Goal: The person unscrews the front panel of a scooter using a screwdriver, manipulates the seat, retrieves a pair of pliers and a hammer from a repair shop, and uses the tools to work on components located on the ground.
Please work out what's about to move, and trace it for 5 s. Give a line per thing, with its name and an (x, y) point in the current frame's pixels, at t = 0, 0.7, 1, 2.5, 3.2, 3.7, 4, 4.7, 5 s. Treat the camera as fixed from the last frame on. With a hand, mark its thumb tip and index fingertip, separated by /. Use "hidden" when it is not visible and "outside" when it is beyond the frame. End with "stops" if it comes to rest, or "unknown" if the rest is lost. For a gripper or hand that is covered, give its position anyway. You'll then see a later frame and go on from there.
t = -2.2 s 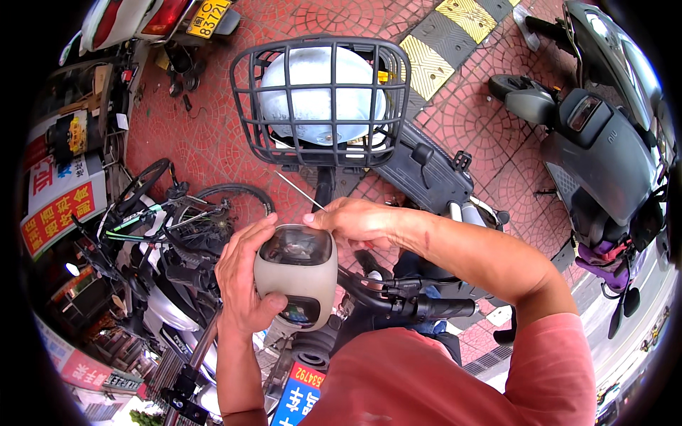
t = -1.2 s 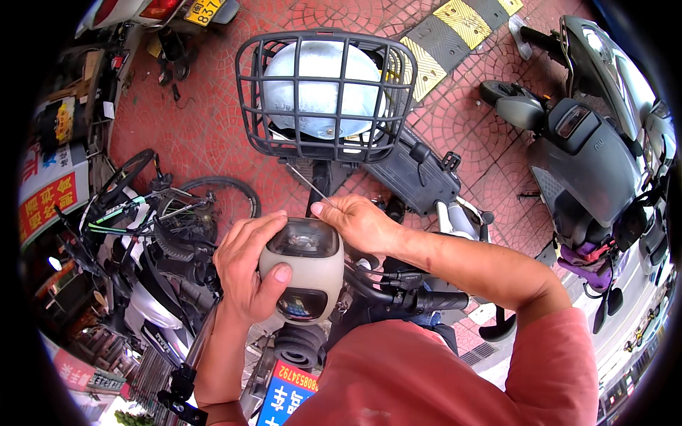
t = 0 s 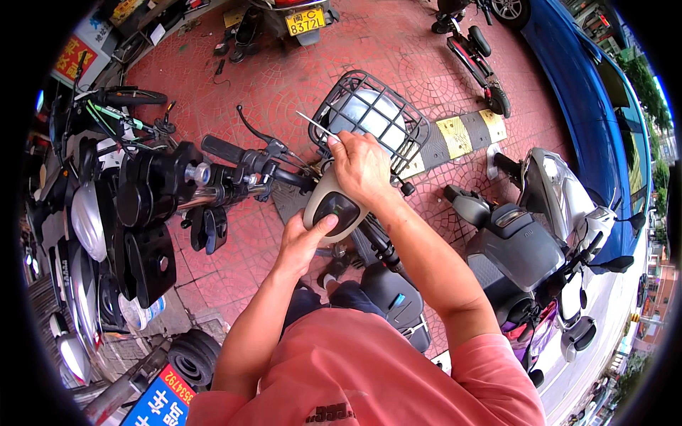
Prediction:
scooter handlebar with beige display and headlight unit: (337, 208) (336, 201) (342, 200) (339, 201) (343, 204) (341, 208) (339, 211) (337, 202) (325, 200)
thin red-handled screwdriver: (326, 131) hidden hidden hidden hidden (382, 172) (380, 152) (371, 97) (378, 165)
left hand: (335, 217)/(334, 209) (341, 208)/(339, 207) (339, 205)/(339, 209) (322, 227)/(311, 228) (333, 235)/(341, 165) (333, 235)/(343, 170) (335, 234)/(339, 171) (323, 234)/(320, 238) (330, 223)/(328, 238)
right hand: (338, 137)/(345, 146) (363, 140)/(365, 141) (393, 126)/(392, 129) (378, 190)/(383, 194) (352, 201)/(357, 233) (382, 192)/(390, 211) (430, 178)/(424, 178) (371, 92)/(389, 105) (331, 126)/(350, 140)

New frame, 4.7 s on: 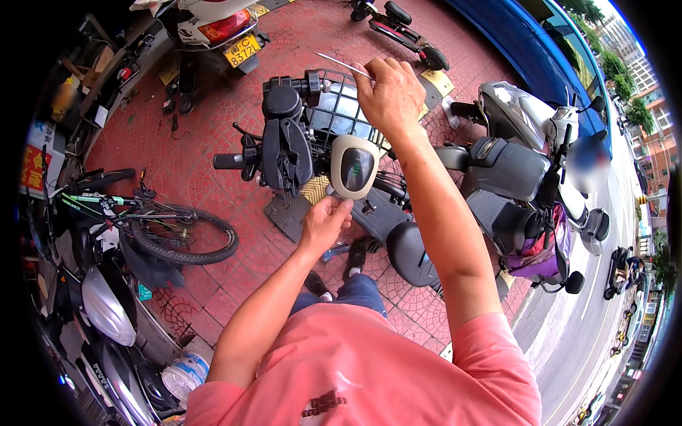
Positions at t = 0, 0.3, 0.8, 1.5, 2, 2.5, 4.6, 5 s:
thin red-handled screwdriver: (357, 71) (379, 121) (405, 188) (426, 253) (421, 324) (429, 258) (451, 277) (430, 297)
large metal scissors: hidden hidden hidden hidden (447, 284) (447, 284) (440, 286) (413, 311)
small blue lighter: (426, 257) (426, 257) (426, 257) (426, 257) (426, 257) (426, 257) (390, 285) (382, 300)
left hand: (350, 202)/(347, 210) (353, 189)/(354, 207) (363, 185)/(363, 205) (343, 161)/(355, 192) (314, 181)/(335, 201) (298, 296)/(292, 302) (391, 292)/(384, 298) (389, 306)/(381, 309)
right hand: (357, 66)/(371, 74) (323, 112)/(340, 120) (347, 126)/(354, 123) (417, 253)/(420, 254) (415, 327)/(415, 330) (429, 265)/(431, 267) (443, 281)/(448, 287) (423, 304)/(421, 310)

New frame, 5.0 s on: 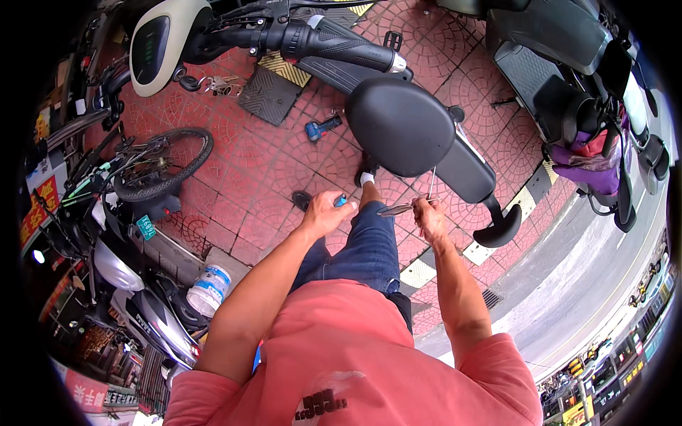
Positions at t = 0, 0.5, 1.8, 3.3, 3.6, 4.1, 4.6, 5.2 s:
thin red-handled screwdriver: (430, 190) (300, 211) (290, 264) (250, 263) (196, 232) (124, 168) (64, 111) (54, 113)
large metal scissors: (407, 208) (289, 241) (285, 245) (246, 253) (191, 223) (123, 169) (67, 111) (55, 119)
small blue lighter: (340, 200) (270, 237) (268, 242) (229, 253) (170, 225) (107, 178) (59, 119) (46, 127)
blue cordless impact driver: (321, 128) (321, 128) (321, 128) (266, 201) (222, 187) (88, 155) (187, 28) (131, 27)
left hand: (354, 208)/(344, 212) (289, 242)/(298, 243) (275, 236)/(282, 234) (236, 244)/(240, 247) (178, 215)/(182, 216) (114, 165)/(115, 164) (62, 110)/(64, 107) (51, 120)/(52, 117)
right hand: (419, 200)/(417, 207) (298, 233)/(300, 230) (266, 225)/(273, 228) (269, 225)/(271, 210) (217, 207)/(226, 192) (80, 172)/(84, 155) (177, 46)/(193, 38) (127, 33)/(128, 32)

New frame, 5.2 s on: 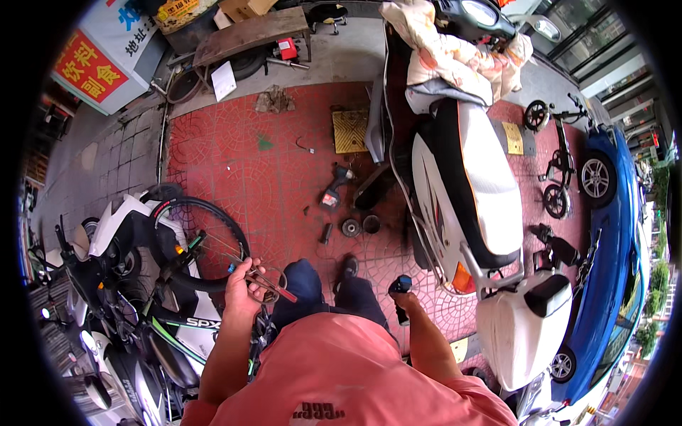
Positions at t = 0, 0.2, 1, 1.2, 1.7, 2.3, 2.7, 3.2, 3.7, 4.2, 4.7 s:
thin red-handled screwdriver: (275, 288) (254, 223) (264, 15) outside outside outside outside outside outside outside outside
large metal scissors: (259, 280) (237, 215) (256, 12) outside outside outside outside outside outside outside outside
small blue lighter: (231, 268) (212, 211) (239, 11) outside outside outside outside hidden hidden hidden hidden
blue cordless impact driver: (401, 291) (380, 168) (370, 145) hidden hidden hidden outside outside outside outside outside
left hand: (246, 260)/(254, 265) (224, 200)/(232, 201) (249, 7)/(254, 9) outside outside outside outside outside outside outside outside
right hand: (396, 298)/(398, 302) (372, 178)/(376, 188) (365, 170)/(366, 178) (368, 101)/(370, 107) (387, 7)/(388, 11) (396, 2)/(395, 4) outside outside outside outside outside

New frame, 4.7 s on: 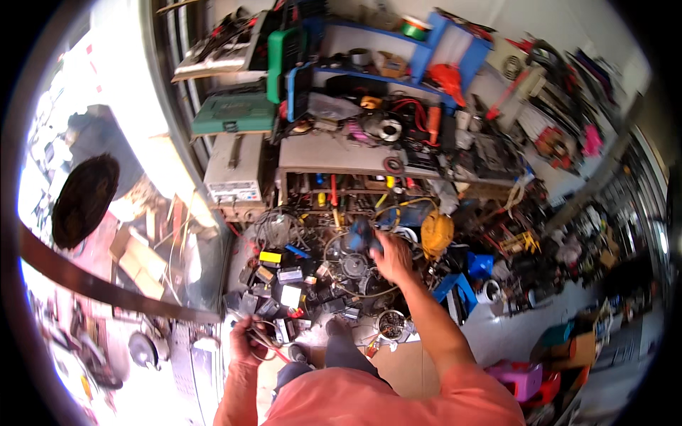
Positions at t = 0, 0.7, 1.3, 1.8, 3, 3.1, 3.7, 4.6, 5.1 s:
thin red-handled screwdriver: (272, 347) (290, 370) (323, 317) (318, 321) (305, 345) (305, 345) (310, 370) (323, 359) (330, 353)
large metal scissors: (256, 335) (266, 377) (302, 305) (292, 313) (284, 344) (284, 345) (289, 370) (301, 357) (308, 350)
small blue lighter: hidden hidden (274, 304) (266, 316) (261, 350) (261, 351) (268, 377) hidden hidden
blue cordless impact driver: (363, 237) (342, 135) (342, 134) (342, 134) (350, 145) (348, 145) (354, 147) stops
small metal hex key: hidden hidden (278, 285) (314, 175) hidden hidden hidden hidden hidden
left hand: (244, 318)/(252, 321) (245, 375)/(252, 369) (293, 291)/(297, 291) (274, 304)/(281, 306) (263, 336)/(273, 335) (264, 337)/(273, 336) (268, 366)/(277, 364) (286, 361)/(292, 359) (293, 344)/(301, 344)
right hand: (372, 252)/(377, 232) (347, 151)/(350, 135) (288, 283)/(285, 286) (309, 186)/(311, 181) (353, 141)/(355, 137) (350, 139)/(351, 136) (333, 194)/(331, 195) (337, 207)/(334, 204) (320, 251)/(317, 252)

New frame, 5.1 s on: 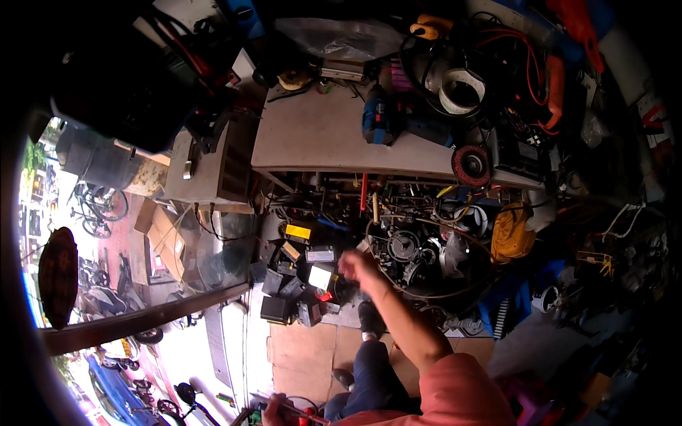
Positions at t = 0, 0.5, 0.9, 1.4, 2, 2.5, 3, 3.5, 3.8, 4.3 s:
thin red-handled screwdriver: (311, 416) (321, 411) (330, 406) (295, 421) (281, 421) (279, 410) (309, 402) hidden hidden hidden
large metal scissors: (288, 409) (286, 383) (287, 389) (276, 398) (278, 391) (352, 324) (378, 251) hidden hidden hidden
small blue lighter: hidden (268, 383) hidden hidden hidden hidden hidden (281, 354) (288, 355) (302, 357)
left hand: (275, 399)/(282, 401) (282, 379)/(293, 377) (276, 379)/(287, 373) (259, 391)/(267, 383) (252, 387)/(259, 383) (256, 376)/(264, 373) (287, 385)/(292, 381) (302, 350)/(309, 345) (295, 336)/(314, 335) (315, 350)/(327, 362)
right hand: (347, 255)/(343, 255) (303, 392)/(304, 383) (303, 400)/(308, 398) (290, 405)/(294, 403) (302, 393)/(298, 391) (364, 322)/(360, 324) (381, 229)/(381, 230) (335, 342)/(332, 354) (338, 371)/(330, 371) (397, 254)/(397, 250)

